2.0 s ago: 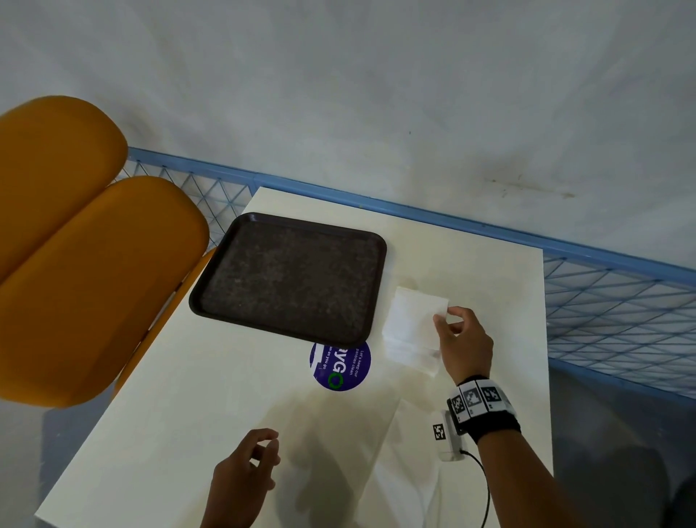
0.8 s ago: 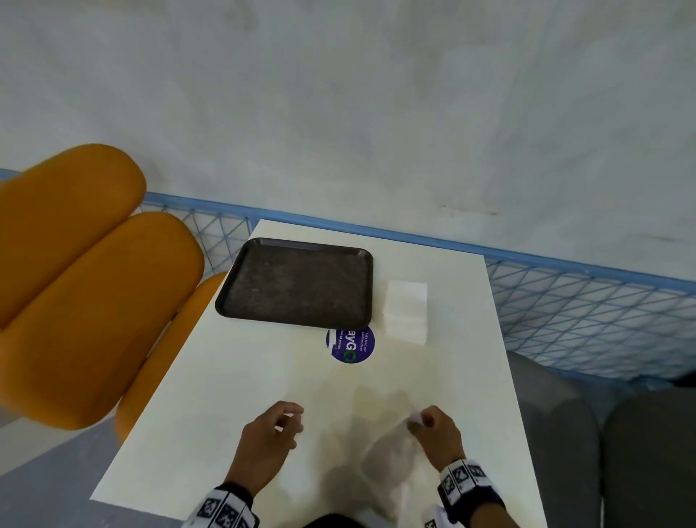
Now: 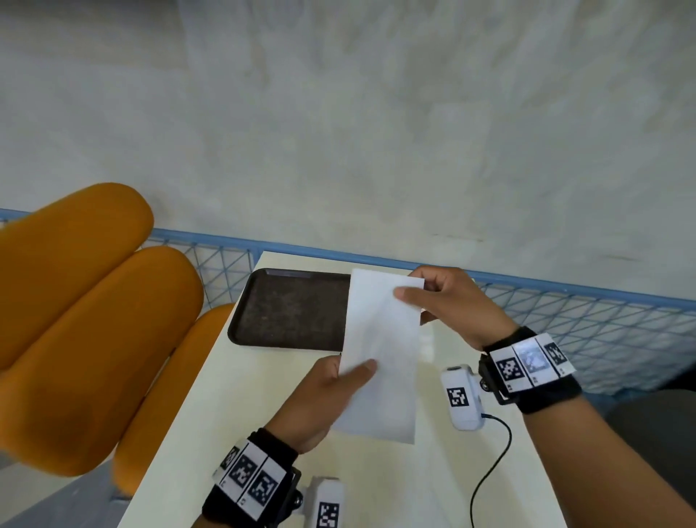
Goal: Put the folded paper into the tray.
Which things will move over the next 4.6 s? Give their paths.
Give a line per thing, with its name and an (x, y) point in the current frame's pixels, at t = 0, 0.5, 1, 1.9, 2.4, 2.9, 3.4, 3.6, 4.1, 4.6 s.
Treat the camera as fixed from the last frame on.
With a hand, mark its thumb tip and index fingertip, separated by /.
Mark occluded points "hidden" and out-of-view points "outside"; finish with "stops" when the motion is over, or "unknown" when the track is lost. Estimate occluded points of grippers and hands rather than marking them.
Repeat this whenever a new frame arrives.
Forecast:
white paper napkin: (381, 354) (377, 340) (361, 369) (371, 356) (363, 351) (367, 351) (388, 355) (402, 350) (440, 337) (431, 303)
left hand: (372, 360)/(385, 359) (367, 343)/(382, 346) (361, 336)/(380, 345) (345, 312)/(351, 312) (349, 314)/(352, 316) (337, 306)/(345, 322) (361, 318)/(354, 351) (374, 317)/(367, 348) (407, 315)/(407, 338) (390, 311)/(394, 320)
right hand: (396, 291)/(402, 300) (408, 268)/(395, 286) (402, 295)/(377, 308) (390, 315)/(389, 323) (393, 324)/(393, 332) (394, 317)/(393, 342) (418, 319)/(414, 339) (429, 317)/(425, 336) (450, 325)/(449, 340) (438, 308)/(441, 319)

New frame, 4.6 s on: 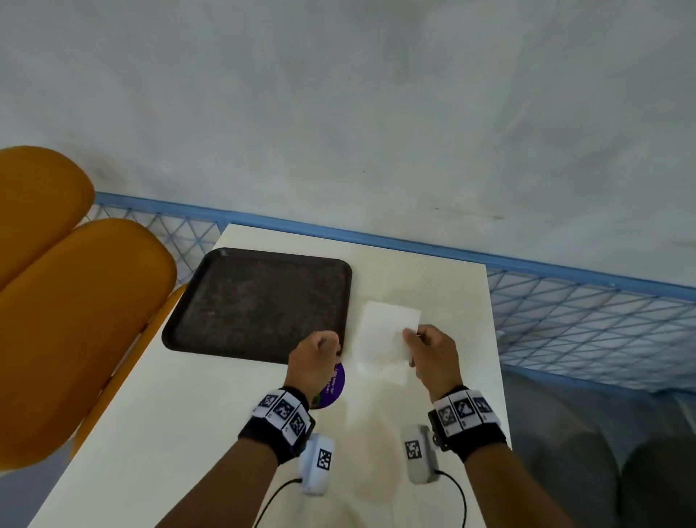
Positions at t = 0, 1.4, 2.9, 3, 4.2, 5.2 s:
stack of folded white napkins: (383, 368) (384, 339) (369, 359) (370, 365) (350, 432) (183, 437)
left hand: (336, 334)/(342, 346) (369, 307)/(366, 322) (373, 360)/(365, 362) (373, 366)/(367, 364) (350, 417)/(345, 404) (207, 423)/(195, 398)
right hand: (407, 330)/(408, 345) (412, 332)/(404, 342) (379, 361)/(383, 372) (377, 370)/(383, 378) (350, 423)/(362, 417) (208, 419)/(223, 382)

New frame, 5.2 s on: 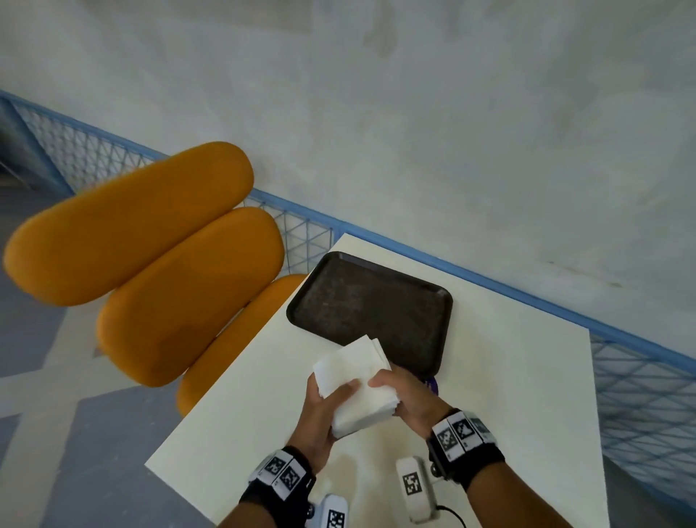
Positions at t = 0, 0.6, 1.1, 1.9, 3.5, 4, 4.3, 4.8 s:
stack of folded white napkins: (356, 384) (304, 363) (294, 365) (271, 381) hidden hidden hidden (262, 354)
small bundle of folded white napkins: hidden hidden hidden (298, 331) (310, 301) (308, 303) (307, 300) (316, 300)
left hand: (357, 383)/(336, 364) (312, 360)/(288, 346) (303, 364)/(267, 346) (259, 358)/(255, 355) unknown
right hand: (363, 379)/(363, 357) (318, 346)/(326, 320) (303, 352)/(314, 334) (303, 318)/(299, 313) (311, 322)/(313, 277) (308, 324)/(307, 276) (309, 320)/(307, 273) (297, 325)/(301, 323)

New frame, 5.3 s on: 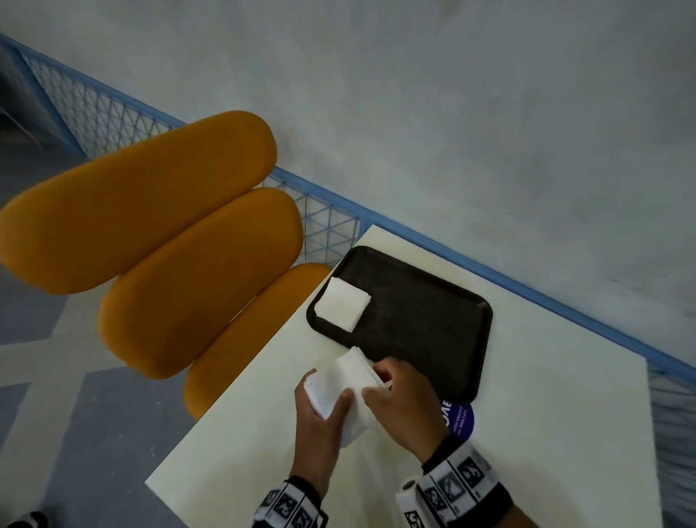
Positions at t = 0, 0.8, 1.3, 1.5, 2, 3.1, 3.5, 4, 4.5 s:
stack of folded white napkins: (345, 392) (327, 434) (281, 404) (273, 402) (278, 402) (306, 384) (346, 397) (356, 419) (337, 416)
small bundle of folded white napkins: hidden (354, 391) (408, 339) (395, 328) (386, 328) stops
left hand: (354, 389)/(317, 368) (316, 393)/(307, 382) (261, 390)/(247, 386) (255, 391)/(241, 386) (261, 385)/(245, 383) (314, 381)/(274, 361) (358, 399)/(316, 368) (371, 426)/(323, 385) (353, 412)/(309, 375)
right hand: (363, 385)/(369, 366) (363, 393)/(358, 373) (412, 338)/(413, 326) (400, 327)/(400, 316) (377, 350)/(380, 294) (354, 358)/(355, 347) (363, 400)/(367, 382) (364, 427)/(375, 394) (346, 415)/(352, 392)

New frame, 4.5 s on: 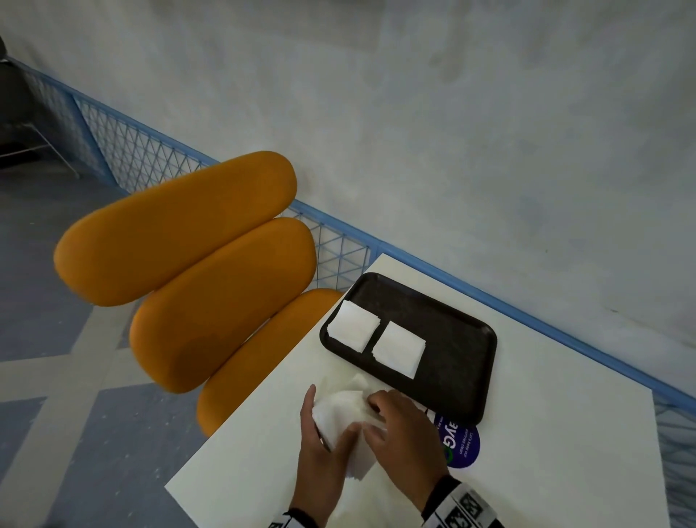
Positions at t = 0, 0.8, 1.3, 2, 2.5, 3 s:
stack of folded white napkins: (348, 422) (336, 398) (330, 408) (304, 403) (277, 416) (278, 416)
small bundle of folded white napkins: hidden hidden (332, 379) (351, 332) (351, 323) (345, 321)
left hand: (364, 418)/(323, 384) (350, 395)/(313, 374) (339, 379)/(304, 364) (295, 386)/(287, 389) (268, 397)/(255, 402) (272, 407)/(263, 404)
right hand: (357, 421)/(362, 400) (348, 392)/(353, 366) (329, 389)/(336, 373) (354, 331)/(354, 321) (353, 317)/(354, 309) (336, 321)/(349, 288)

